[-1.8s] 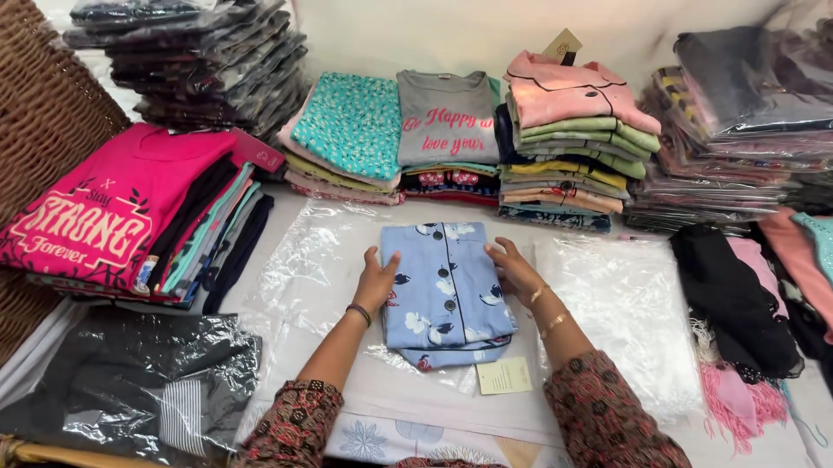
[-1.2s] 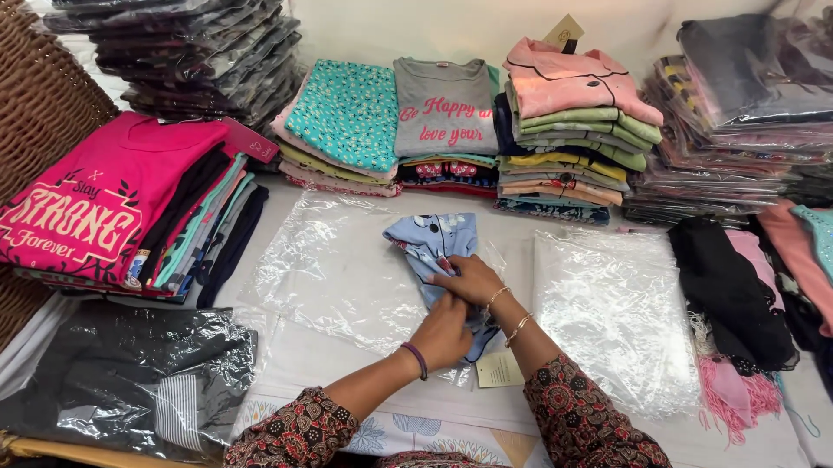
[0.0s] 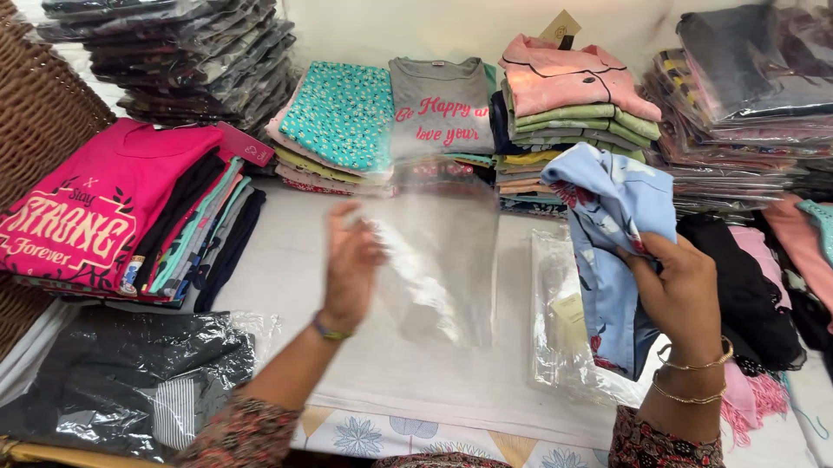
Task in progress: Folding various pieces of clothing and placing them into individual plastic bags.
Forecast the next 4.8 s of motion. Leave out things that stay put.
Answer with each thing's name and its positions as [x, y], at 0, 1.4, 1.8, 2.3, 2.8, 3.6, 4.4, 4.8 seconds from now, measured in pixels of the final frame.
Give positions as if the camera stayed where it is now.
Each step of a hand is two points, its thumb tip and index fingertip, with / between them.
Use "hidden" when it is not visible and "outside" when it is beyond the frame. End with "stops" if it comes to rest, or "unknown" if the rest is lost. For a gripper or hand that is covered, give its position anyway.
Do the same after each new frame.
blue floral pajama top: [614, 254] [516, 271] [586, 253] [581, 264] [491, 369] [420, 288] [408, 299] [407, 304]
clear plastic bag: [429, 260] [340, 290] [353, 267] [359, 267] [371, 280] [393, 279] [425, 299] [427, 304]
left hand: [368, 233]/[357, 202] [298, 282]/[311, 258] [303, 255]/[316, 229] [414, 355]/[438, 325] [401, 311]/[426, 284] [489, 395]/[525, 358] [357, 244]/[345, 222] [325, 271]/[323, 262]
right hand: [624, 252]/[632, 240] [534, 275]/[528, 263] [608, 269]/[607, 246] [614, 291]/[606, 266] [520, 386]/[507, 377] [445, 299]/[439, 282] [418, 288]/[402, 262] [433, 355]/[410, 329]

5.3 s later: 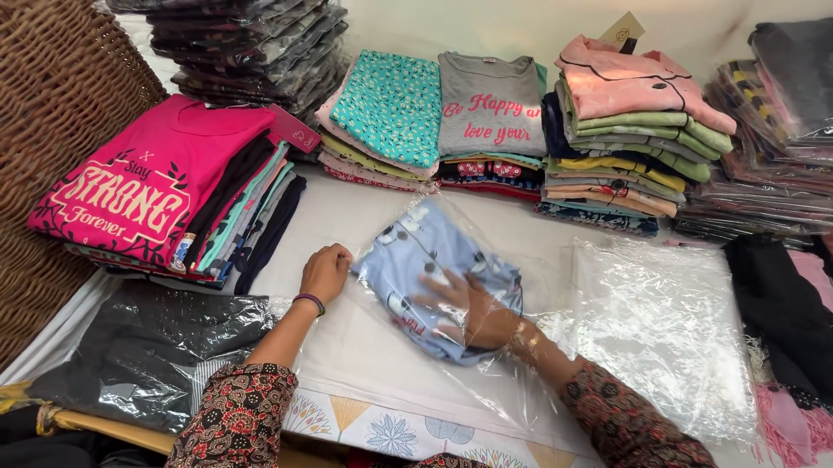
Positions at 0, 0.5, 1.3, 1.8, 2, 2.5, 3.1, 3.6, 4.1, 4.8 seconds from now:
blue floral pajama top: [437, 279] [444, 290] [429, 271] [429, 271] [429, 271] [429, 271] [429, 271] [429, 271] [429, 271] [409, 279]
clear plastic bag: [453, 302] [459, 305] [448, 297] [448, 297] [448, 297] [448, 297] [448, 297] [448, 297] [448, 297] [426, 302]
stack of clear plastic bags: [661, 338] [661, 338] [661, 338] [661, 338] [661, 338] [661, 338] [661, 338] [661, 338] [701, 336] [699, 336]
left hand: [348, 260]/[347, 258] [382, 267]/[372, 231] [408, 287]/[400, 237] [440, 309]/[435, 261] [448, 321]/[448, 268] [450, 399]/[480, 350] [429, 324]/[432, 277] [433, 332]/[435, 284] [430, 335]/[433, 287] [373, 376]/[400, 358]
right hand: [435, 322]/[419, 288] [471, 371]/[449, 325] [566, 328]/[549, 308] [499, 377]/[484, 341] [486, 328]/[490, 323] [597, 313]/[595, 293] [562, 330]/[550, 283] [565, 301]/[567, 278] [648, 339]/[655, 289] [581, 321]/[579, 304]

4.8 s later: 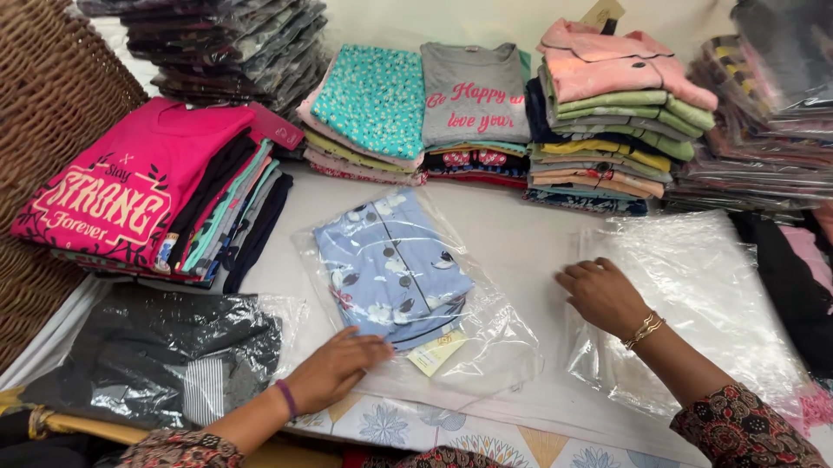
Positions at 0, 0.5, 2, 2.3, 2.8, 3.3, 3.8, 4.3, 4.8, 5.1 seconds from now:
blue floral pajama top: [391, 270] [391, 274] [413, 286] [448, 320] [446, 303] [452, 307] [197, 99] [114, 169] [140, 176] [140, 176]
clear plastic bag: [410, 292] [401, 287] [413, 286] [448, 320] [446, 307] [453, 311] [198, 103] [115, 172] [149, 180] [149, 180]
left hand: [364, 371]/[391, 352] [347, 368]/[370, 351] [346, 303]/[347, 301] [367, 222]/[369, 220] [396, 256]/[396, 253] [407, 275]/[409, 272] [183, 158]/[181, 169] [173, 175]/[184, 172] [505, 247]/[509, 232] [565, 264]/[558, 257]
right hand: [571, 306]/[569, 290] [504, 338]/[489, 308] [504, 302]/[502, 305] [564, 232]/[560, 214] [504, 263]/[503, 250] [508, 261]/[504, 253] [512, 259]/[506, 250] [515, 259]/[507, 250] [621, 273]/[621, 257] [620, 300]/[652, 257]

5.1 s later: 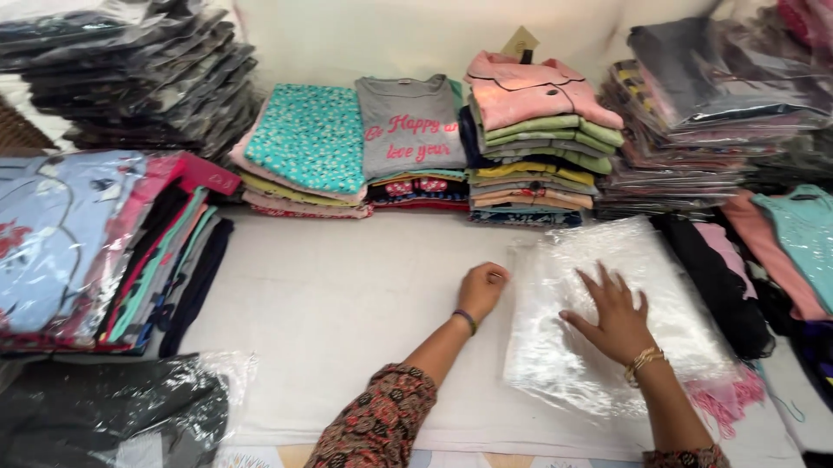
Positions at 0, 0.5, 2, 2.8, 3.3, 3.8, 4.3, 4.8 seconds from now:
clear plastic bag: hidden [467, 295] [345, 311] [424, 311] [424, 321] [454, 307] stops
clear plastic bag: hidden [516, 312] [492, 277] [517, 292] stops
pink pajama top with black piping: [536, 91] [536, 91] [536, 91] [536, 91] [530, 89] [557, 71] [547, 133] [474, 318]
left hand: [515, 281]/[510, 274] [440, 271]/[466, 262] [283, 235]/[280, 204] [436, 367]/[452, 321] [475, 303]/[473, 269] [528, 132]/[497, 66] [504, 149]/[509, 129] [431, 285]/[436, 257]
right hand: [568, 312]/[591, 268] [488, 353]/[527, 268] [502, 344]/[491, 317] [512, 348]/[505, 322] [583, 107]/[571, 86] [617, 67]/[612, 56] [589, 164]/[585, 138] [518, 247]/[507, 240]

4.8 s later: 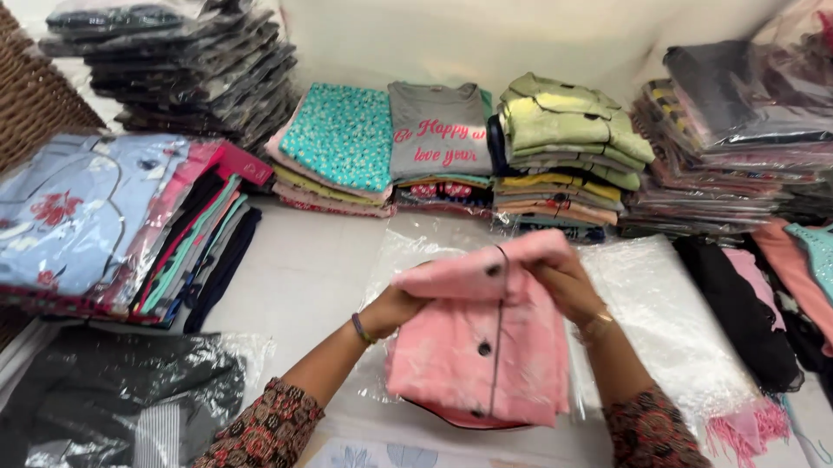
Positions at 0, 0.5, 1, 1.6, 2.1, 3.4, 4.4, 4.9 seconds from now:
clear plastic bag: [423, 279] [423, 279] [423, 279] [428, 318] [432, 308] [429, 306] [430, 310] [437, 319]
pink pajama top with black piping: [482, 331] [443, 325] [452, 313] [536, 353] [471, 395] [444, 320] [418, 311] [427, 312]
left hand: [442, 295]/[449, 268] [403, 339]/[373, 306] [466, 389]/[470, 364] [420, 389]/[409, 383] [445, 378]/[447, 356] [520, 388]/[542, 354] [360, 259]/[353, 252] [366, 264]/[353, 254]
right hand: [532, 266]/[521, 258] [489, 323]/[517, 288] [445, 323]/[453, 317] [553, 352]/[537, 328] [507, 409]/[482, 382] [465, 350]/[455, 317] [429, 294]/[416, 288] [424, 381]/[401, 346]

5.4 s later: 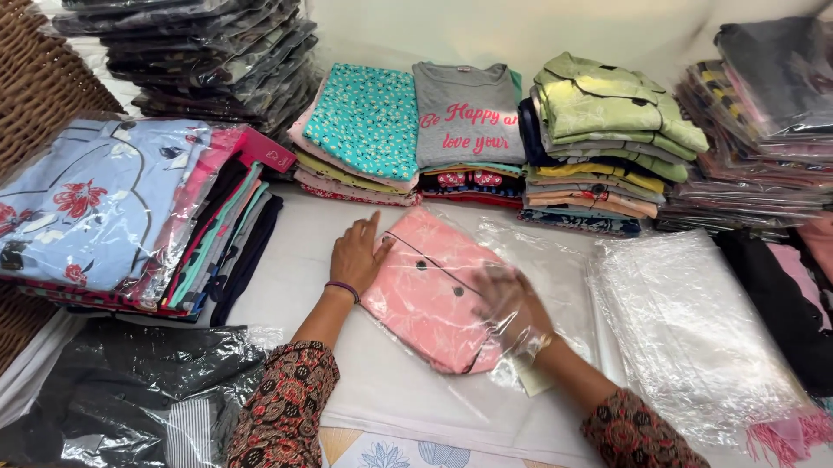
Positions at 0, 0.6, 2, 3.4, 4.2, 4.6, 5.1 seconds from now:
clear plastic bag: [449, 299] [451, 302] [415, 279] [76, 112] [121, 188] stops
clear plastic bag: [547, 273] [547, 273] [547, 273] [547, 273] [547, 273] [516, 271] [611, 262]
pink pajama top with black piping: [436, 289] [439, 284] [415, 280] [76, 112] [117, 184] stops
left hand: [391, 240]/[372, 214] [425, 312]/[433, 259] [366, 327]/[356, 297] outside [263, 231]/[266, 166] unknown
right hand: [471, 308]/[478, 268] [558, 363]/[531, 342] [493, 343]/[483, 327] [510, 321]/[503, 310] [636, 171]/[636, 149] [511, 323]/[513, 280] [584, 264]/[559, 276]

